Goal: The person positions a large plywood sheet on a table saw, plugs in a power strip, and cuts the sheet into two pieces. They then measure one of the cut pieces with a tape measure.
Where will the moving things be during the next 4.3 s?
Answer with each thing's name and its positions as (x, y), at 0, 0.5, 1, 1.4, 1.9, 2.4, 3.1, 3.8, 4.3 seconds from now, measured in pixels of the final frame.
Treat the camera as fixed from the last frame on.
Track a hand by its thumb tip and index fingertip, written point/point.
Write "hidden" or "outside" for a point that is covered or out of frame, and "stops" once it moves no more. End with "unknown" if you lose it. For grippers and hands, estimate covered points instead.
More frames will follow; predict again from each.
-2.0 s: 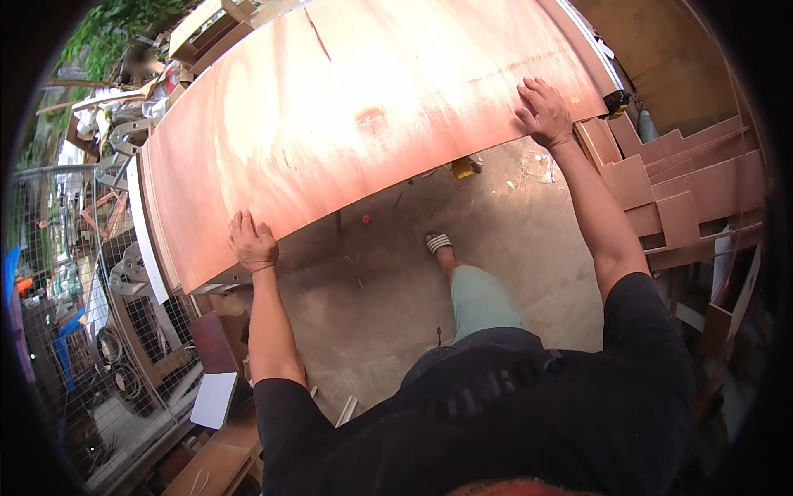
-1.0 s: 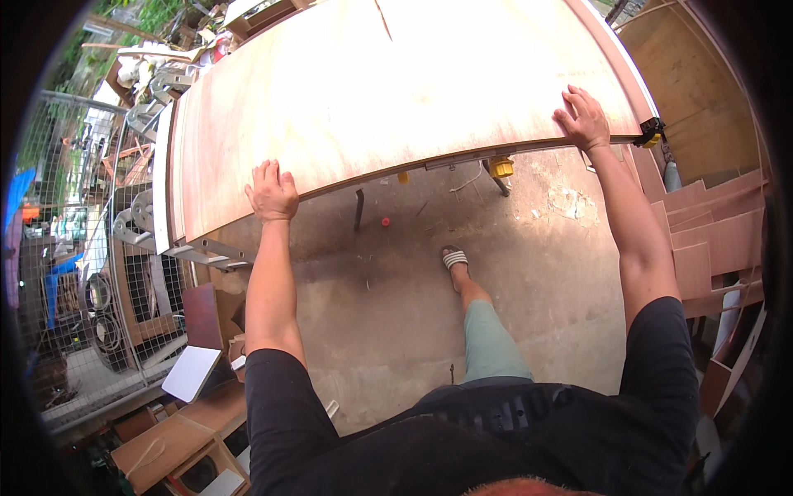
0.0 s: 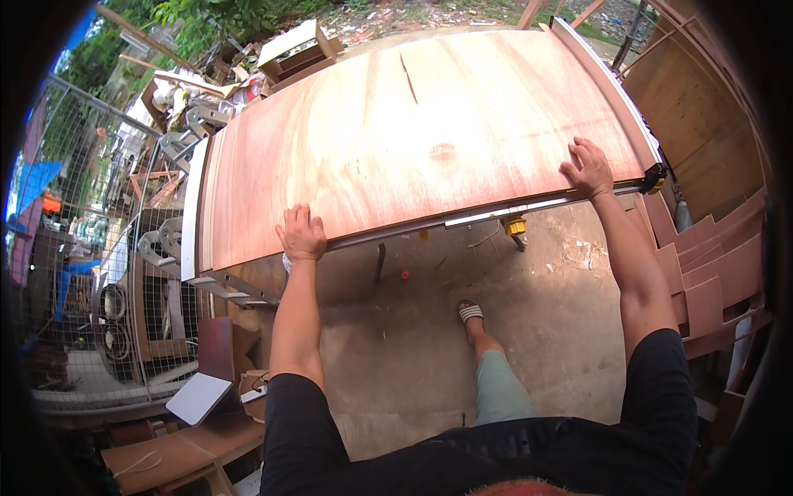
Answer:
large plywood sheet: (413, 130) (428, 126) (431, 126) (429, 127) (428, 137) (424, 130) (421, 118) (418, 112) (419, 107)
left hand: (316, 219)/(306, 206) (314, 218)/(304, 205) (311, 215)/(301, 203) (310, 212)/(301, 201) (311, 209)/(302, 199) (311, 207)/(303, 197) (314, 202)/(305, 191) (367, 186)/(356, 174) (368, 183)/(358, 172)
right hand: (565, 165)/(575, 147) (561, 164)/(571, 147) (558, 163)/(568, 146) (559, 161)/(569, 144) (560, 157)/(571, 140) (559, 153)/(570, 132) (557, 149)/(568, 129) (521, 149)/(531, 130) (521, 146)/(530, 128)

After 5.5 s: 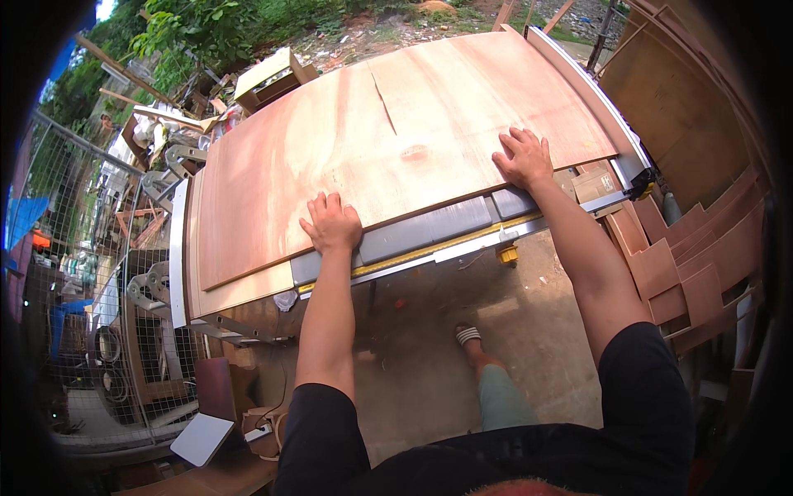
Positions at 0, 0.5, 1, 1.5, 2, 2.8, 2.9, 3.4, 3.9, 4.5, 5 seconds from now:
large plywood sheet: (393, 124) (392, 122) (390, 122) (391, 118) (389, 116) (389, 111) (388, 110) (382, 110) (383, 109) (385, 100) (378, 89)
left hand: (348, 209)/(337, 198) (344, 205)/(335, 195) (345, 201)/(334, 191) (343, 195)/(333, 185) (341, 193)/(332, 183) (341, 187)/(331, 177) (340, 187)/(331, 178) (341, 183)/(331, 176) (339, 178)/(330, 170) (334, 166)/(327, 159) (333, 152)/(325, 145)

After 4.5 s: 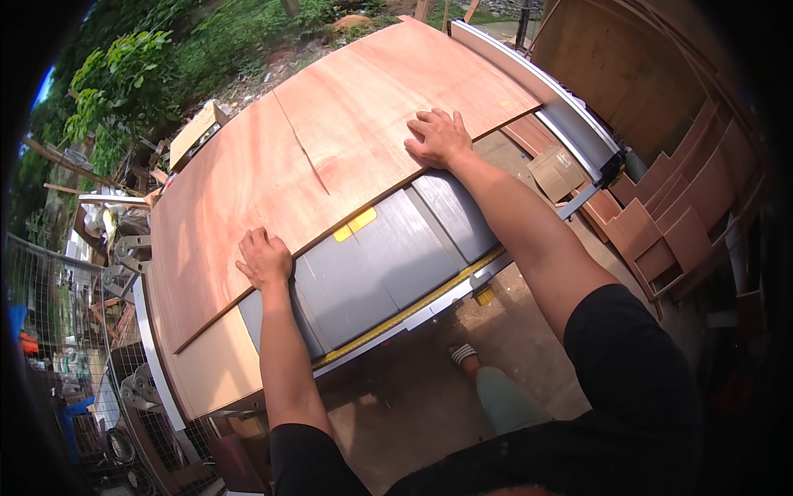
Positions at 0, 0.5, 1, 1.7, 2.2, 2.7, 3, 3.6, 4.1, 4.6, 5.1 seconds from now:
cut plywood piece with corner tab: hidden hidden (386, 87) (371, 87) (368, 87) (377, 93) (380, 92) (376, 91) stops
plain cut plywood piece: hidden hidden (219, 184) (197, 190) (204, 193) (220, 194) (233, 193) (225, 214) (220, 207) (220, 215) (220, 224)
left hand: (273, 240)/(263, 233) (268, 224)/(258, 216) (265, 212)/(256, 207) (244, 219)/(227, 215) (203, 238)/(190, 245) (168, 267)/(154, 289) (164, 274)/(154, 297) (167, 314)/(156, 328) (165, 269)/(155, 290) (163, 287)/(154, 312) (167, 307)/(160, 335)
right hand: (410, 143)/(414, 128) (403, 128)/(404, 110) (399, 123)/(400, 105) (402, 126)/(401, 106) (411, 124)/(407, 104) (426, 124)/(417, 103) (420, 125)/(415, 102) unknown

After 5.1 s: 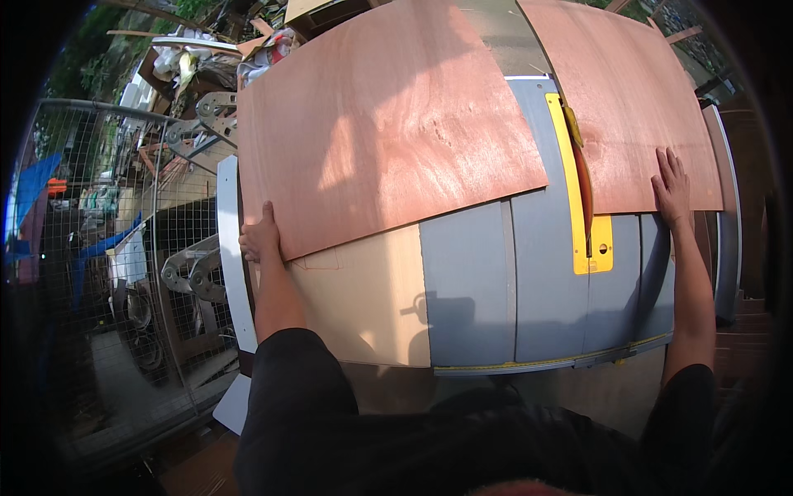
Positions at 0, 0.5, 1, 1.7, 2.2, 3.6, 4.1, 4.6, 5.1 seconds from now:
cut plywood piece with corner tab: (632, 102) (629, 110) (631, 114) (628, 115) hidden (658, 125) (666, 123) (665, 121) (658, 122)
plain cut plywood piece: (387, 126) (377, 131) (384, 127) (398, 122) (398, 137) (400, 223) stops
left hand: (269, 204)/(247, 232) (275, 215)/(255, 211) (344, 122)/(315, 116) (474, 46)/(477, 37) (498, 85)/(496, 78) (588, 295)/(589, 273) (654, 205)/(649, 179) (657, 195)/(636, 191) (651, 197)/(630, 192)

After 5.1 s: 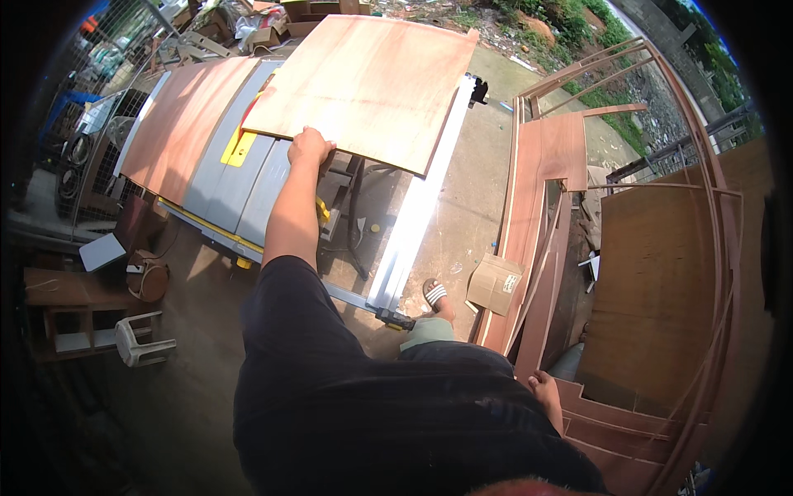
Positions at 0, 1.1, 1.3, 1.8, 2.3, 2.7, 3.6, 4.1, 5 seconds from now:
cut plywood piece with corner tab: (365, 89) (367, 92) (363, 89) (366, 90) (379, 69) (387, 54) outside (345, 151) (245, 427)
left hand: (330, 146)/(307, 137) (311, 149)/(305, 159) (309, 150)/(310, 167) (323, 152)/(304, 154) (343, 122)/(322, 121) (366, 85)/(345, 103) outside/(356, 12) (417, 319)/(383, 296) outside
right hand: (532, 377)/(536, 371) (433, 25)/(428, 15) (412, 35)/(412, 35) (414, 38)/(414, 43) (425, 28)/(423, 31) (432, 20)/(431, 22) outside outside (175, 301)/(177, 297)

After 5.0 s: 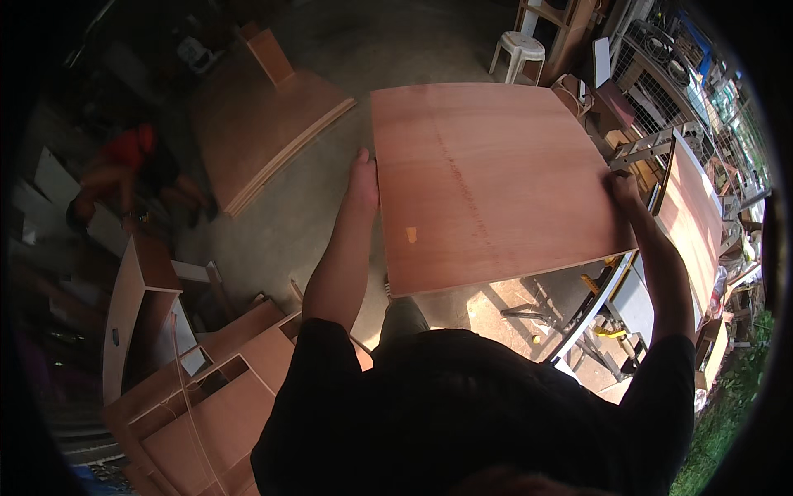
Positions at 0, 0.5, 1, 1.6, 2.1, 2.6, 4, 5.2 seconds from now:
cut plywood piece with corner tab: (496, 180) (465, 109) (567, 61) (651, 127) (670, 171) hidden (683, 164) (683, 164)
left hand: (359, 151)/(389, 155) (371, 92)/(378, 97) (497, 24)/(499, 29) (619, 85)/(621, 97) (640, 149)/(638, 157) (536, 127)/(529, 126) (510, 92)/(501, 108) outside
right hand: (608, 180)/(606, 181) (542, 175)/(543, 187) (604, 140)/(599, 151) (680, 175)/(678, 187) (577, 166)/(572, 173) (596, 204)/(608, 223) (549, 161)/(547, 168) (610, 146)/(608, 148)

